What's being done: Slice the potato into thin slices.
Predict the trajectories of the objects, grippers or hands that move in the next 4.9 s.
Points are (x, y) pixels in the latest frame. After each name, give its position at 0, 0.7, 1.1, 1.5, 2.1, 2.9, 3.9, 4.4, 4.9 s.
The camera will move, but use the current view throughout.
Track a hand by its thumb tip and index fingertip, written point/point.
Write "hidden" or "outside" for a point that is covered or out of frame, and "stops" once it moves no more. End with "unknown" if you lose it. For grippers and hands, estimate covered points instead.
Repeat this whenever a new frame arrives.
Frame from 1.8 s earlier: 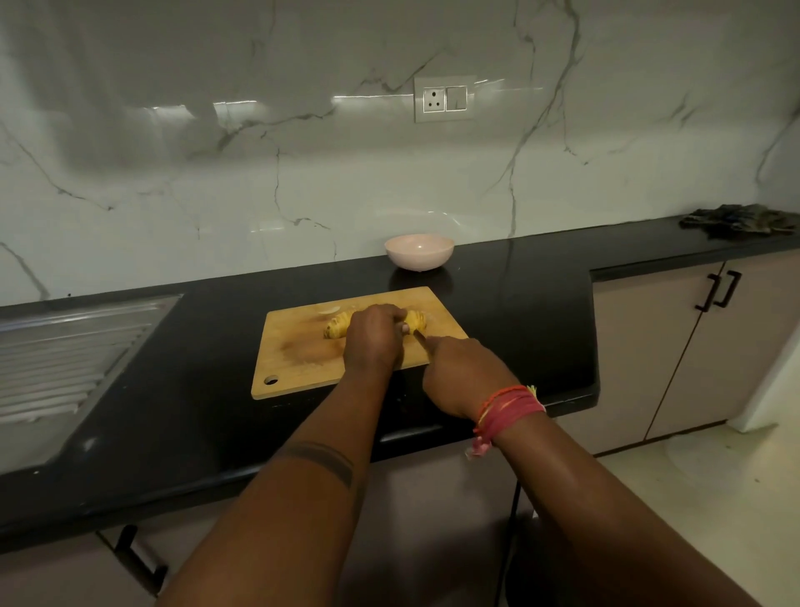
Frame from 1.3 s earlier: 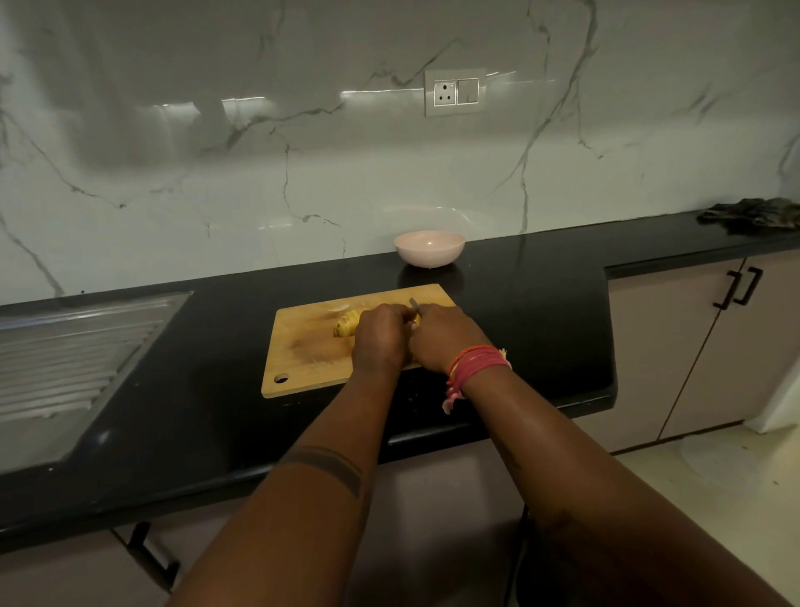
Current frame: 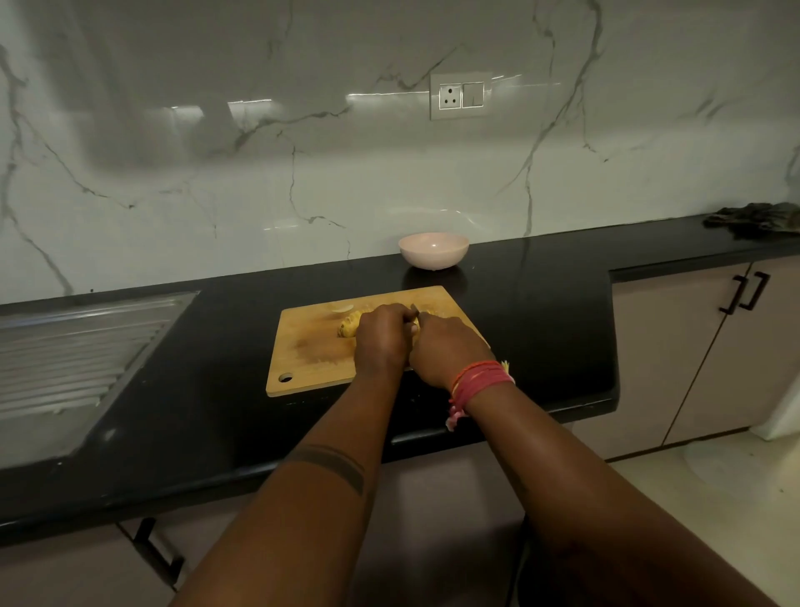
small knife with yellow handle: (415, 313) (428, 339) (423, 322) (407, 311) (425, 339) (404, 317) (414, 324) (404, 327) (422, 344)
left hand: (408, 319)/(414, 309) (409, 320)/(411, 313) (408, 321)/(408, 317) (402, 318)/(407, 314) (405, 322)/(409, 321) (398, 321)/(404, 320) (400, 324)/(401, 323) (395, 322)/(399, 324) (396, 325)/(395, 309)
right hand: (414, 341)/(417, 316) (430, 374)/(428, 343) (431, 347)/(422, 311) (408, 334)/(406, 322) (427, 374)/(423, 343) (405, 342)/(402, 311) (425, 355)/(415, 313) (409, 346)/(401, 331) (437, 365)/(420, 340)

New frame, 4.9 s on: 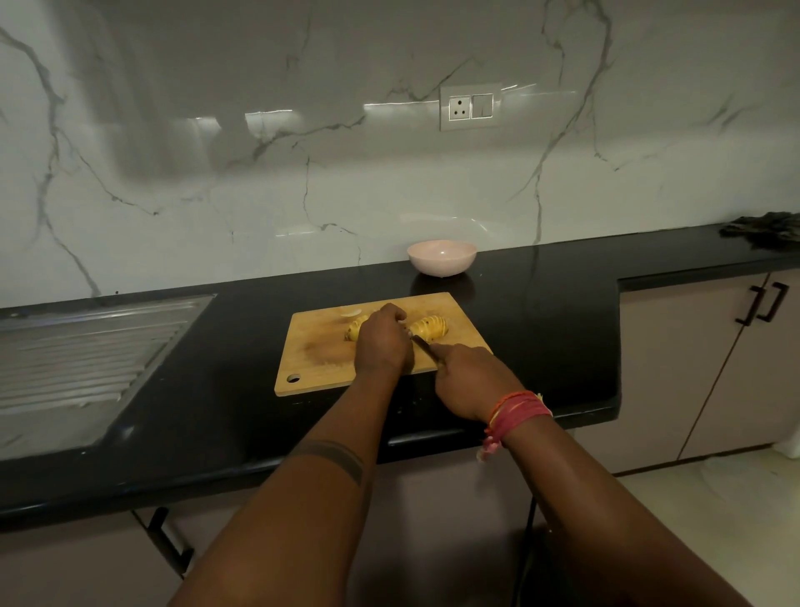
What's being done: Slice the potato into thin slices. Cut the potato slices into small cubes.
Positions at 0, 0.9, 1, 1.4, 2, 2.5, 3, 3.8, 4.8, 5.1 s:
small knife with yellow handle: (425, 348) (415, 346) (413, 345) (415, 346) (410, 347) (412, 348) (411, 347) (403, 351) (395, 353) (397, 357)
potato end piece: (409, 330) (389, 345) (389, 345) (389, 345) (390, 346) (389, 346) (382, 353) (386, 348) stops
left hand: (401, 330)/(401, 314) (381, 347)/(390, 342) (381, 348)/(390, 343) (380, 335)/(385, 331) (394, 339)/(380, 345) (392, 346)/(390, 340) (383, 351)/(390, 342) (387, 346)/(384, 333) stops
right hand: (439, 369)/(424, 344) (425, 367)/(406, 329) (422, 365)/(405, 327) (423, 363)/(405, 328) (415, 364)/(408, 332) (416, 364)/(410, 332) (415, 363)/(411, 336) (410, 364)/(401, 336) (398, 377)/(390, 350) (399, 386)/(397, 355)

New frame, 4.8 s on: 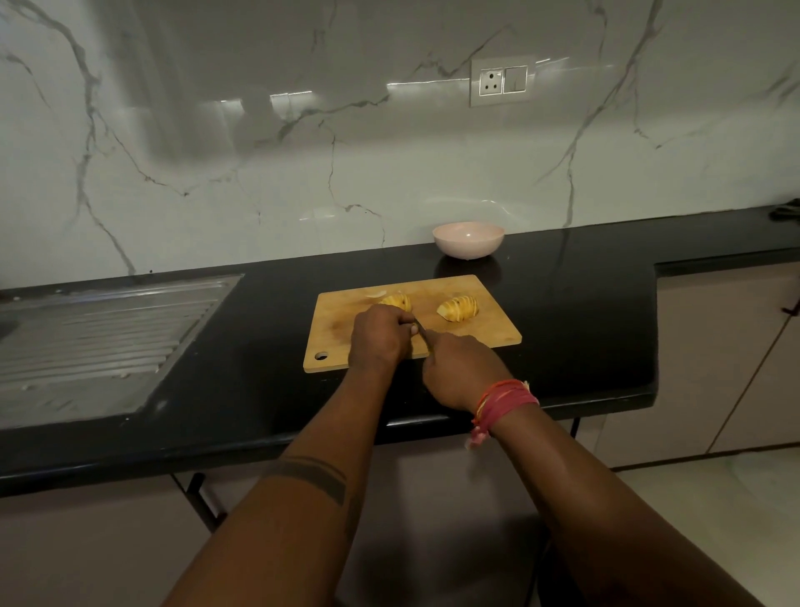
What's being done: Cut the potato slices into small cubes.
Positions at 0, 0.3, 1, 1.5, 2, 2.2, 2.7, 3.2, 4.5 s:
small knife with yellow handle: (422, 333) (424, 336) (443, 326) (438, 331) (433, 327) (427, 322) (431, 328) stops
right hand: (426, 357)/(417, 330) (427, 366)/(424, 335) (449, 339)/(435, 307) (442, 345)/(434, 318) (439, 343)/(429, 313) (432, 339)/(424, 312) (436, 350)/(429, 316) (436, 364)/(432, 328) (434, 356)/(431, 313)

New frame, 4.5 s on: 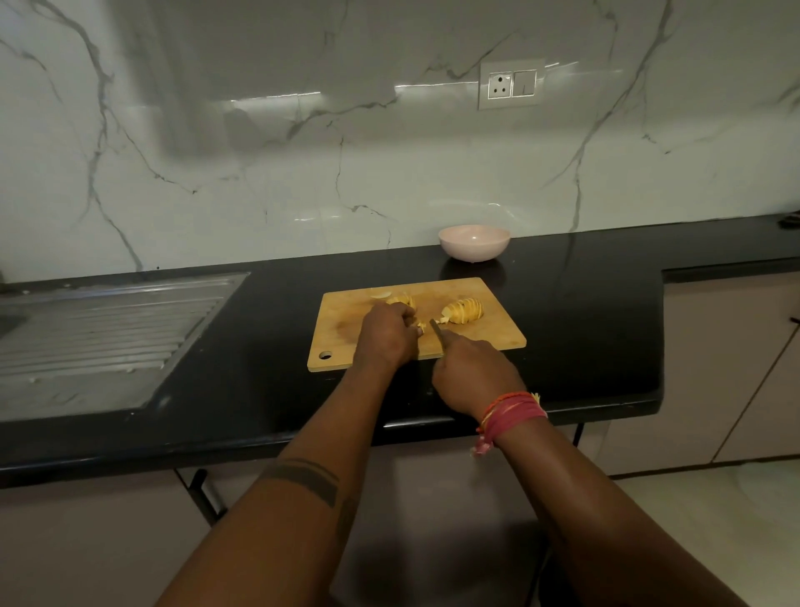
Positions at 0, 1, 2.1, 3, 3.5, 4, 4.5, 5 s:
small knife with yellow handle: (438, 332) (449, 328) (389, 328) (371, 335) (405, 332) (468, 313) (469, 314) (443, 328)
potato end piece: (419, 327) (412, 326) (355, 327) (362, 332) (357, 329) stops
small stack of potato slices: hidden hidden hidden hidden hidden (453, 312) (451, 314) (429, 323)
left hand: (420, 327)/(411, 310) (412, 325)/(407, 313) (343, 338)/(351, 314) (366, 325)/(365, 321) (376, 313)/(380, 310) (460, 320)/(446, 298) (460, 321)/(450, 302) (433, 326)/(423, 314)
right hand: (438, 358)/(436, 314) (452, 352)/(450, 311) (383, 355)/(390, 325) (374, 367)/(371, 336) (411, 350)/(406, 315) (471, 331)/(468, 296) (472, 332)/(471, 298) (450, 345)/(441, 314)

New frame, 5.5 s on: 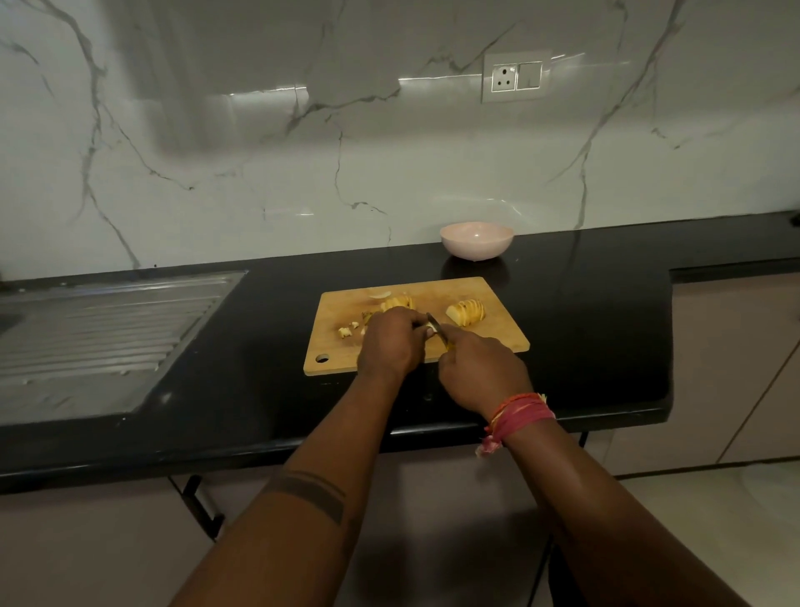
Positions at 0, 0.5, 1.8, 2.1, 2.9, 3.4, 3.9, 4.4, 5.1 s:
right hand: (447, 347)/(436, 313) (437, 343)/(430, 317) (436, 359)/(432, 327) (460, 350)/(447, 306) (450, 347)/(442, 316) (442, 349)/(434, 314) (445, 365)/(444, 326) (434, 350)/(431, 316) (446, 360)/(441, 322)

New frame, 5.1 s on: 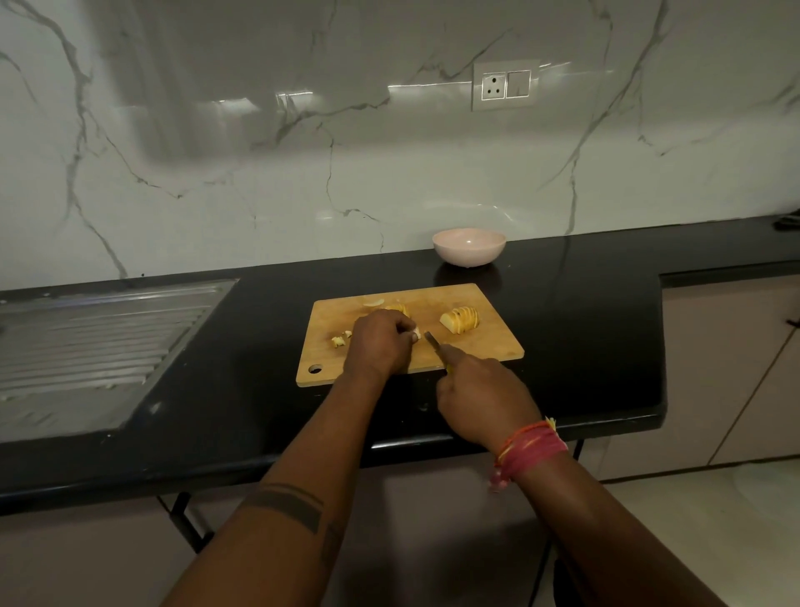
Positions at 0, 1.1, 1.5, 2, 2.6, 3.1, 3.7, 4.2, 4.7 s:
small knife with yellow handle: (435, 347) (424, 343) (423, 338) (413, 334) (432, 347) (424, 335) (366, 351) (368, 347) (377, 343)
small stack of potato slices: (415, 334) (416, 331) (413, 333) (415, 332) (413, 332) (413, 333) (366, 355) (353, 346) (355, 350)
left hand: (415, 331)/(410, 321) (411, 331)/(411, 328) (409, 333)/(407, 329) (406, 332)/(407, 327) (408, 331)/(405, 335) (389, 331)/(395, 327) (354, 339)/(359, 327) (370, 351)/(364, 331) (374, 353)/(370, 340)
right hand: (441, 369)/(436, 330) (429, 372)/(427, 333) (427, 360)/(424, 320) (417, 361)/(415, 324) (443, 362)/(428, 330) (422, 359)/(427, 323) (368, 376)/(365, 345) (369, 357)/(357, 337) (386, 351)/(373, 332)

